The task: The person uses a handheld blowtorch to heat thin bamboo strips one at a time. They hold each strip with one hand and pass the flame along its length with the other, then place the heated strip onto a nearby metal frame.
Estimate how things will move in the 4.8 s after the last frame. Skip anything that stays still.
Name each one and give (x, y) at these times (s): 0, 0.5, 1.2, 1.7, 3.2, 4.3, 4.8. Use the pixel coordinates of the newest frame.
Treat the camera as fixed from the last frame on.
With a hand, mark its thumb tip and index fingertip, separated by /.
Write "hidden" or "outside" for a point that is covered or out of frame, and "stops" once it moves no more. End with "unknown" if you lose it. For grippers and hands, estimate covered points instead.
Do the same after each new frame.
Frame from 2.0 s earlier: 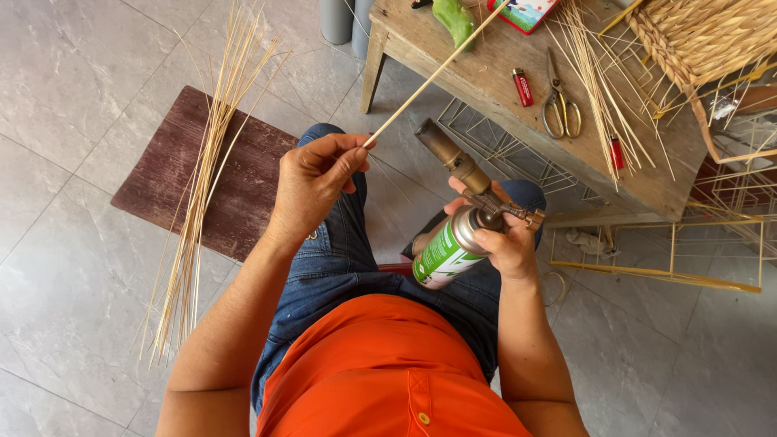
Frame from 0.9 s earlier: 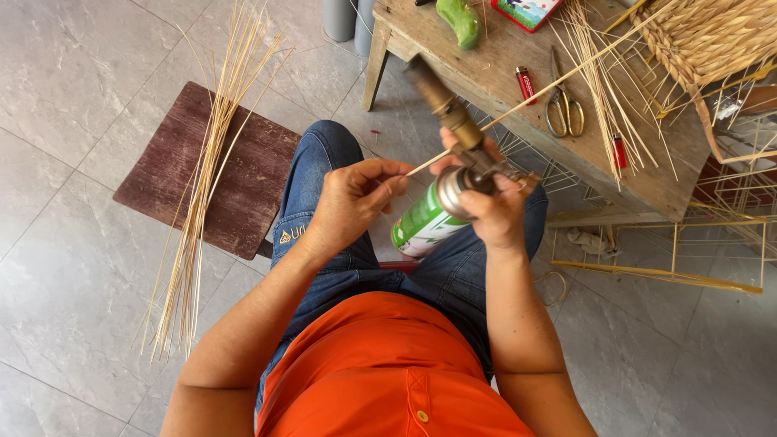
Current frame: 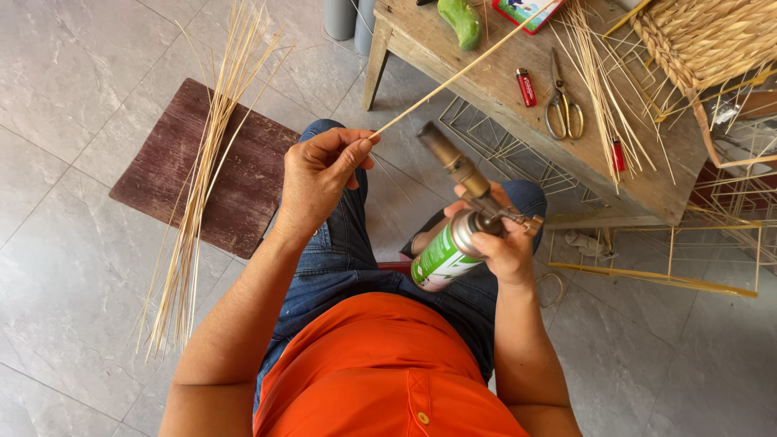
blowtorch with green gas canister: (467, 231) (466, 231) (459, 228) (479, 217) (518, 192) (515, 182) (510, 181)
thin bamboo strip: (461, 72) (441, 66) (425, 67) (439, 72) (494, 49) (485, 39) (485, 39)
green gourd-like fruit: (460, 19) (460, 19) (460, 19) (460, 19) (460, 19) outside outside
left hand: (367, 142)/(375, 138) (365, 136)/(369, 132) (378, 143)/(379, 134) (366, 156)/(369, 150) (451, 143)/(447, 138) (465, 39)/outside outside
right hand: (477, 236)/(469, 186) (478, 237)/(470, 182) (469, 233)/(457, 183) (492, 217)/(481, 171) (537, 189)/(526, 157) (528, 181)/(530, 157) (524, 182)/(523, 164)

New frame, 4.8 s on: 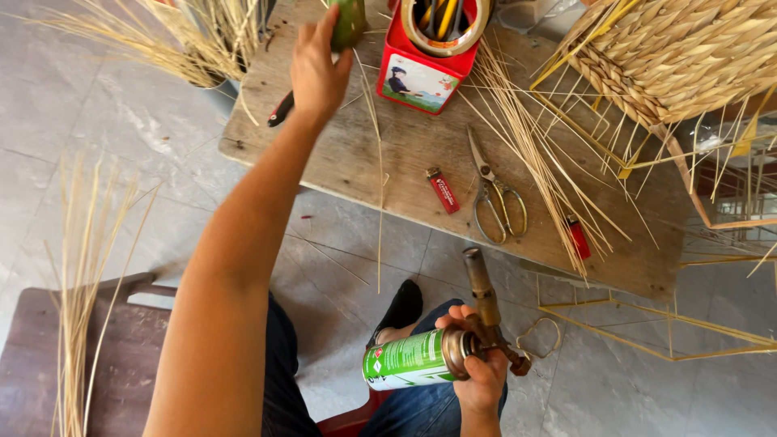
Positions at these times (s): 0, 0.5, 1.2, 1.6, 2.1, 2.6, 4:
blowtorch with green gas canister: (454, 352) (451, 345) (481, 408) (501, 429) outside outside outside
thin bamboo strip: (379, 152) (379, 152) (430, 146) (402, 158) (398, 199) (355, 178) (355, 178)
green gourd-like fruit: (346, 19) (338, 45) (318, 106) (318, 106) (318, 106) (318, 106) hidden
left hand: (346, 53)/(331, 10) (337, 26)/(327, 11) (436, 194)/(452, 161) (429, 228)/(439, 220) (369, 316)/(386, 300) (331, 233)/(349, 219) outside
right hand: (471, 359)/(469, 308) (466, 353)/(466, 303) (501, 420)/(503, 358) outside/(524, 377) outside/(531, 387) outside/(530, 389) outside/(510, 422)

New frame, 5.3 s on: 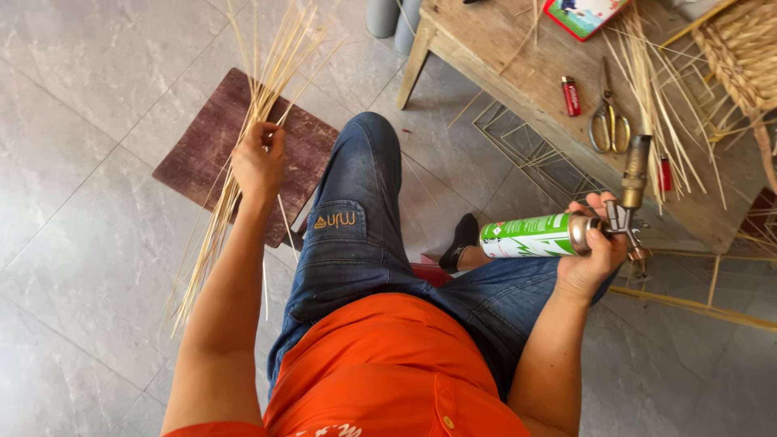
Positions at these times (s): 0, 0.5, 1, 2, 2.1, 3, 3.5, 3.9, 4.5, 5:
blowtorch with green gas canister: (578, 233) (526, 228) (532, 227) (585, 218) (563, 228) (581, 221) (592, 220) (531, 239) (570, 233) (497, 218)
thin bamboo strip: (262, 140) (374, 109) (439, 128) (447, 136) (445, 134) (445, 135) (449, 131) (450, 127) (451, 128) (519, 153)
left hand: (278, 130)/(275, 130) (325, 161)/(324, 155) (349, 175)/(349, 168) (353, 178)/(353, 170) (355, 176)/(354, 168) (364, 174)/(363, 165) (370, 168)/(370, 160) (396, 150)/(396, 143) (406, 150)/(406, 141) (468, 175)/(475, 165)
right hand: (594, 234)/(608, 197) (542, 232)/(545, 189) (545, 231)/(546, 187) (602, 218)/(600, 179) (579, 229)/(576, 186) (599, 220)/(593, 175) (611, 222)/(609, 173) (545, 247)/(540, 198) (590, 238)/(590, 183) (509, 226)/(510, 163)

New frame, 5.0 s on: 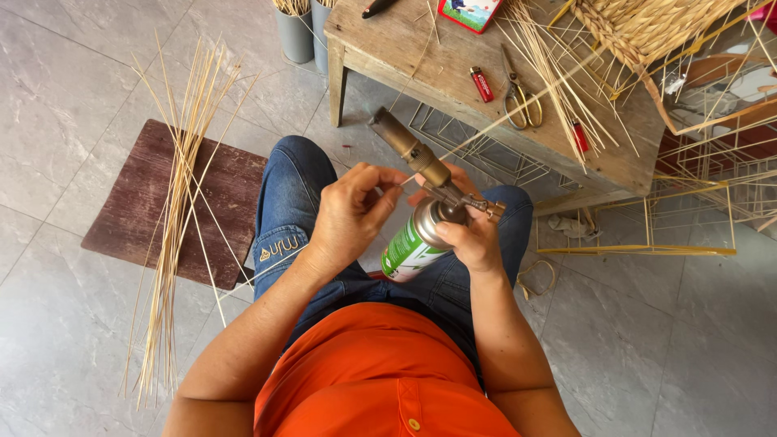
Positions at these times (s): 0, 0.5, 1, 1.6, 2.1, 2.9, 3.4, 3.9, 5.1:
blowtorch with green gas canister: (432, 223) (477, 201) (461, 236) (465, 233) (439, 212) (470, 225) (488, 219) (462, 234) (463, 235)
thin bamboo strip: (437, 160) (404, 149) (390, 123) (394, 125) (460, 148) (403, 124) (399, 119) (407, 119) (401, 108)
left hand: (396, 190)/(400, 179) (348, 190)/(347, 183) (341, 166)/(339, 159) (343, 172)/(343, 164) (394, 195)/(395, 184) (344, 175)/(342, 169) (342, 168)/(341, 160) (351, 171)/(352, 164) (351, 161)/(354, 154)
right hand: (445, 229)/(433, 170) (491, 205)/(480, 150) (473, 239)/(463, 186) (481, 238)/(467, 183) (455, 219)/(441, 159) (485, 227)/(473, 174) (504, 221)/(493, 167) (478, 241)/(463, 183) (478, 240)/(465, 183)

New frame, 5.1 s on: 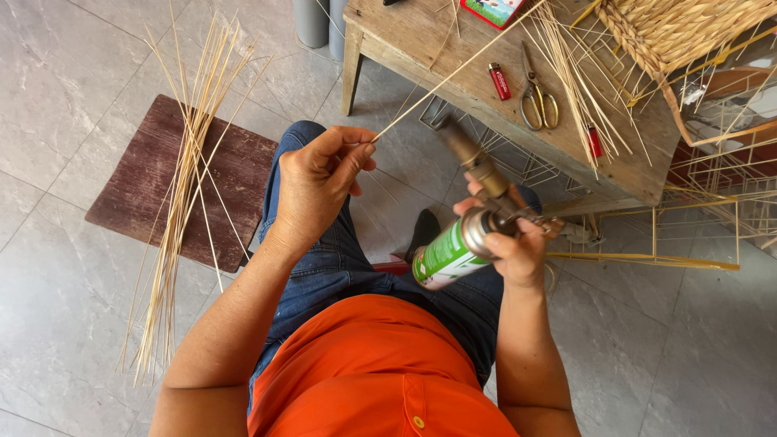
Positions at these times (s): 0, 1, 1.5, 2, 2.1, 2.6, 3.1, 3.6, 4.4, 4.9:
blowtorch with green gas canister: (476, 232) (480, 193) (486, 204) (462, 242) (459, 243) (504, 223) (570, 195) (520, 205) (516, 197) (518, 193)
thin bamboo strip: (425, 98) (524, 131) (488, 114) (449, 81) (450, 82) (474, 78) (481, 71) (399, 34) (414, 44) (440, 36)
left hand: (370, 150)/(373, 142) (412, 185)/(419, 171) (384, 158)/(380, 153) (365, 139)/(367, 128) (366, 138)/(368, 128) (356, 147)/(361, 139) (333, 159)/(335, 150) (337, 152)/(342, 150) (377, 180)/(380, 180) (389, 166)/(387, 169)
right hand: (491, 237)/(481, 179) (500, 196)/(493, 132) (506, 208)/(494, 145) (478, 248)/(467, 193) (472, 248)/(461, 196) (523, 228)/(516, 168) (596, 194)/(602, 136) (536, 201)/(533, 160) (532, 194)/(530, 161) (534, 190)/(533, 158)

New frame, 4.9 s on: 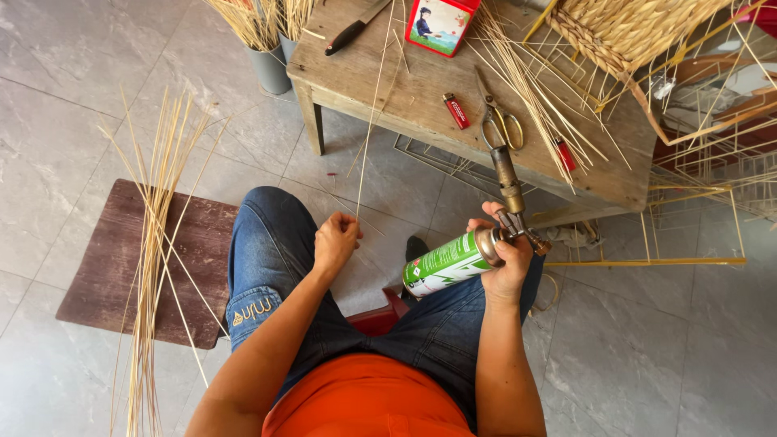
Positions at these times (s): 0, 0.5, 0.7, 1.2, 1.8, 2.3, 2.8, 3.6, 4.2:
blowtorch with green gas canister: (486, 246) (488, 246) (489, 246) (491, 249) (497, 255) (497, 261) (510, 254) (483, 252) (425, 255)
thin bamboo strip: (378, 118) (378, 118) (385, 91) (391, 89) (175, 200) (242, 47) (371, 29) (445, 55) (445, 55)
thin bamboo strip: (376, 91) (443, 87) (446, 86) (449, 90) (175, 221) (293, 91) (419, 45) (448, 74) (448, 74)
left hand: (355, 220)/(354, 222) (353, 162)/(349, 161) (356, 159)/(355, 160) (359, 209)/(372, 204) (310, 275)/(320, 269) (394, 128)/(387, 120) (530, 93)/(533, 96) (439, 208)/(447, 185) (433, 290)/(429, 235)
right hand: (501, 244)/(497, 204) (504, 246)/(500, 206) (506, 247)/(501, 207) (507, 251)/(504, 210) (515, 253)/(514, 208) (516, 260)/(513, 215) (527, 259)/(525, 219) (496, 259)/(498, 217) (433, 285)/(451, 228)

